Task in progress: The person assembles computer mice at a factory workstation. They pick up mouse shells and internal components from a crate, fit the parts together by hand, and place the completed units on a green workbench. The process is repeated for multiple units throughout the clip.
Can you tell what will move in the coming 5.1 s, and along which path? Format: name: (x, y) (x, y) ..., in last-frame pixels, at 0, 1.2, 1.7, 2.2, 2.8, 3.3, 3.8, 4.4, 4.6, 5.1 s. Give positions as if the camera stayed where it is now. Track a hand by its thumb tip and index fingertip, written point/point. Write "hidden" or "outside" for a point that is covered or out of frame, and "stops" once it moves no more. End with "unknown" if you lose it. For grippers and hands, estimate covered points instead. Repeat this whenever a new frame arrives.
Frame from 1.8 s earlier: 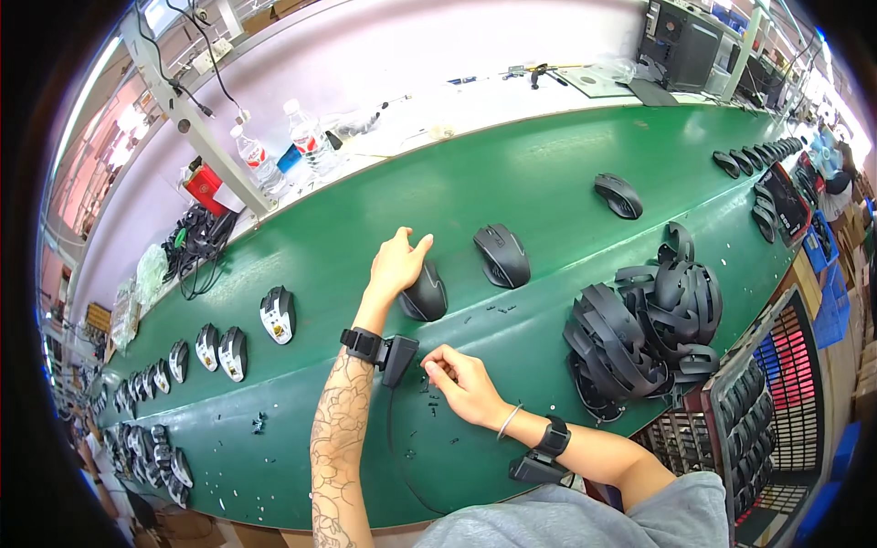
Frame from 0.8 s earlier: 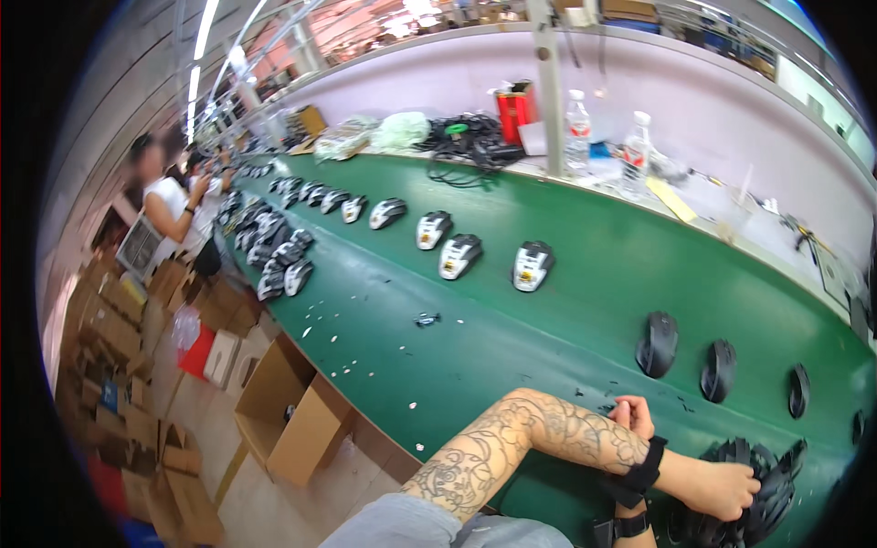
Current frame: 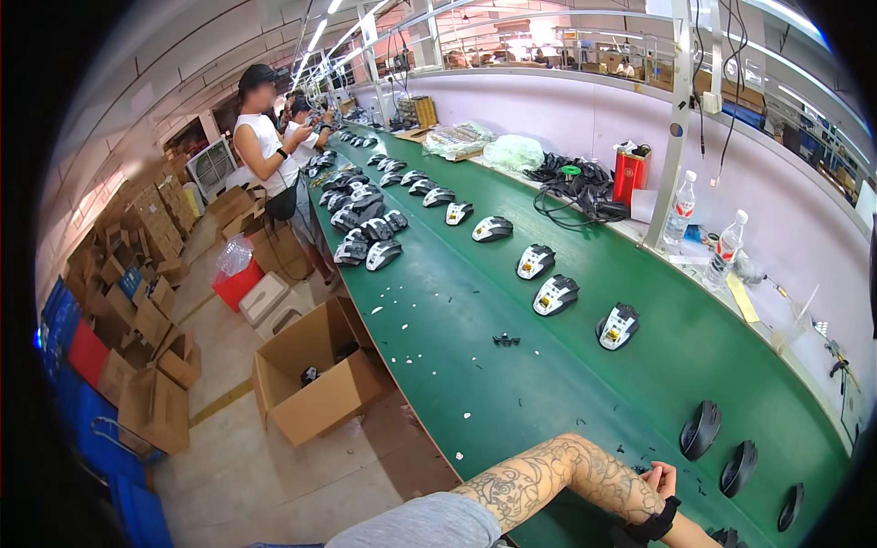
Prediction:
black mouse top shell: hidden (640, 461) (650, 470) (646, 467) hidden hidden (669, 463) (663, 455) (654, 457) (639, 451)
white and black mouse body: (618, 326) (618, 326) (618, 326) (618, 326) (618, 326) (618, 326) (618, 326) (650, 393) (646, 426) (652, 436)
left hand: outside (638, 460)/(643, 438) (641, 458)/(645, 461) (644, 455)/(639, 463) (646, 446)/(648, 455) (641, 444)/(646, 455) (639, 376)/(629, 342) (655, 372)/(649, 375) (638, 406)/(642, 413) (634, 431)/(639, 425)
right hand: (657, 467)/(654, 464) (629, 477)/(658, 453) (639, 476)/(673, 453) (631, 479)/(665, 458) (631, 474)/(650, 459) (634, 472)/(649, 459) (641, 481)/(677, 459) (640, 477)/(681, 460) (628, 479)/(667, 460) (618, 479)/(658, 459)

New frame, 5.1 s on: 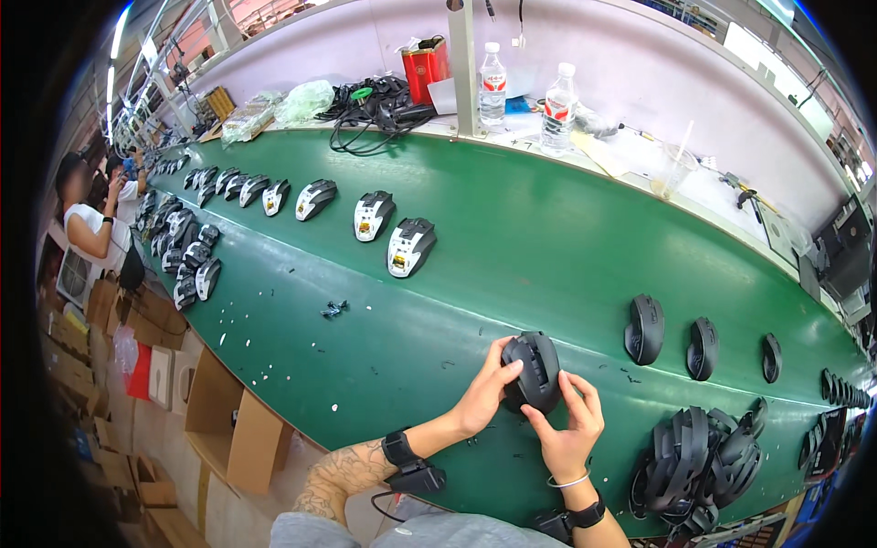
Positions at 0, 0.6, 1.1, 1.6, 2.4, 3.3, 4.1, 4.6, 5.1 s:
black mouse top shell: (533, 371) (521, 377) (514, 396) (510, 394) (514, 394) (510, 363) (527, 368) (535, 372) (555, 364)
white and black mouse body: (525, 370) (516, 374) (515, 391) (510, 389) (513, 392) (506, 364) (522, 370) (530, 375) (552, 370)
left hand: (513, 356)/(521, 340) (543, 390)/(521, 340) (551, 384)/(538, 343) (550, 383)/(538, 344) (543, 372)/(537, 344) (521, 371)/(506, 331) (518, 368)/(512, 346) (488, 335)/(507, 355) (494, 343)/(519, 381)
right hand: (525, 409)/(560, 373) (529, 413)/(557, 375) (540, 407)/(564, 372) (537, 405)/(560, 370) (537, 404)/(561, 370) (559, 391)/(552, 406) (550, 390)/(546, 399) (525, 413)/(556, 362) (560, 391)/(553, 376)

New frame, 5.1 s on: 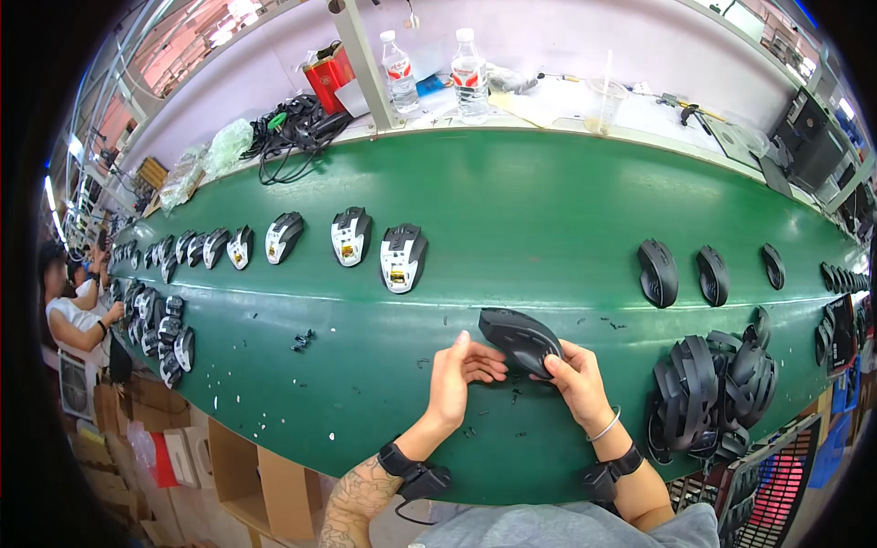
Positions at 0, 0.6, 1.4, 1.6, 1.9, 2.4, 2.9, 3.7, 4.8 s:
black mouse top shell: (521, 338) (610, 279) (401, 382) (400, 437) stops
white and black mouse body: (519, 345) (609, 281) (401, 382) (400, 437) stops
left hand: (460, 330)/(500, 360) (498, 356)/(520, 373) (534, 348)/(535, 369) (537, 342)/(534, 370) (547, 350)/(542, 365) (541, 347)/(535, 368) (542, 353)/(535, 370) (539, 356)/(535, 359) (543, 357)/(538, 361)
right hand: (543, 360)/(533, 345) (582, 326)/(626, 292) (609, 318)/(626, 290) (608, 314)/(624, 290) unknown

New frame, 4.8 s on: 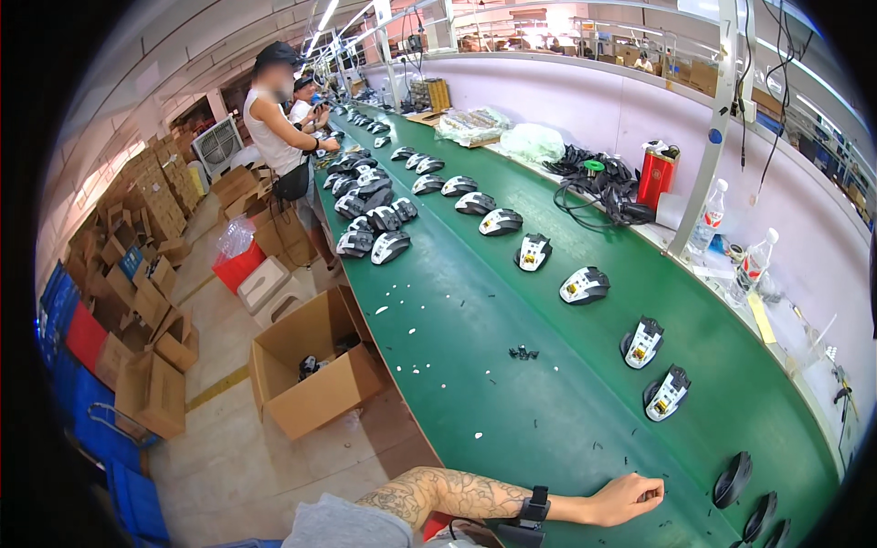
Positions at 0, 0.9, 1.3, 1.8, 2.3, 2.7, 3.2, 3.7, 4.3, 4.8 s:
black mouse top shell: hidden hidden (663, 510) (647, 499) (675, 491) (695, 495) (664, 486) (659, 482) (650, 461) (647, 469)
white and black mouse body: (667, 393) (667, 393) (667, 393) (667, 393) (667, 393) (766, 434) (718, 456) (725, 467) (723, 462) (718, 469)
left hand: (660, 499)/(651, 499) (659, 500)/(652, 498) (663, 494)/(666, 497) (643, 472)/(645, 482) (675, 399)/(662, 381) (687, 418)/(677, 375) (652, 436)/(644, 428) (655, 482)/(657, 453) (651, 467)/(651, 439) (648, 473)/(649, 444)

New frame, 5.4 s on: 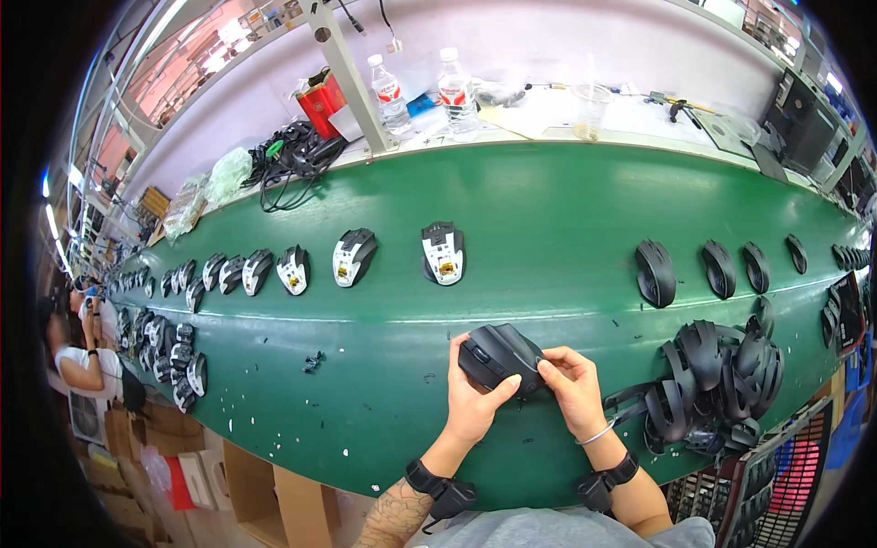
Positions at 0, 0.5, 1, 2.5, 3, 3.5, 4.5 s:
black mouse top shell: (504, 359) (505, 357) (502, 348) (347, 490) (317, 512) (464, 406) (384, 475)
white and black mouse body: (497, 360) (498, 360) (494, 353) (442, 423) (398, 457) (500, 372) (384, 475)
left hand: (518, 377)/(479, 332) (513, 374)/(478, 335) (497, 370)/(477, 335) (488, 331)/(511, 339) (471, 337)/(500, 353) (497, 335)/(522, 340) (557, 363)/(550, 351)
right hand: (539, 365)/(537, 357) (543, 364)/(541, 360) (541, 368)/(545, 382) (542, 377)/(560, 323) (546, 376)/(557, 319) (579, 330)/(614, 296) (600, 347)/(598, 329)

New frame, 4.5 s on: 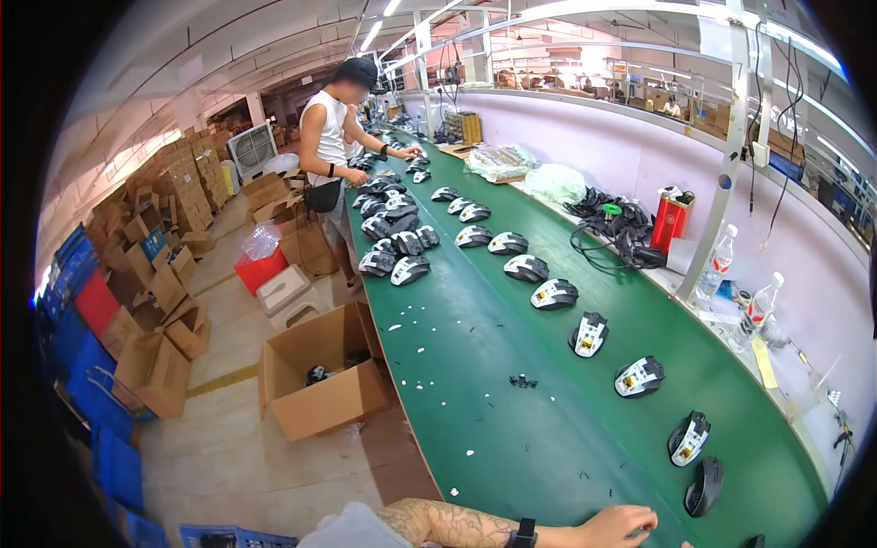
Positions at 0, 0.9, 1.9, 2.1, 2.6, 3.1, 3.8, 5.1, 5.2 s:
black mouse top shell: hidden hidden hidden hidden hidden outside (659, 538) (680, 541) (681, 541)
white and black mouse body: (689, 438) (689, 438) (689, 438) (689, 438) (689, 438) (689, 438) (689, 438) (710, 462) (703, 465)
left hand: (648, 541)/(653, 531) outside outside outside outside (709, 539)/outside (666, 516)/(655, 533) (694, 487)/(700, 427) (689, 489)/(691, 429)
right hand: outside/(687, 543) outside outside outside/(676, 545) outside outside outside/(686, 526) outside/(691, 532) outside/(691, 533)

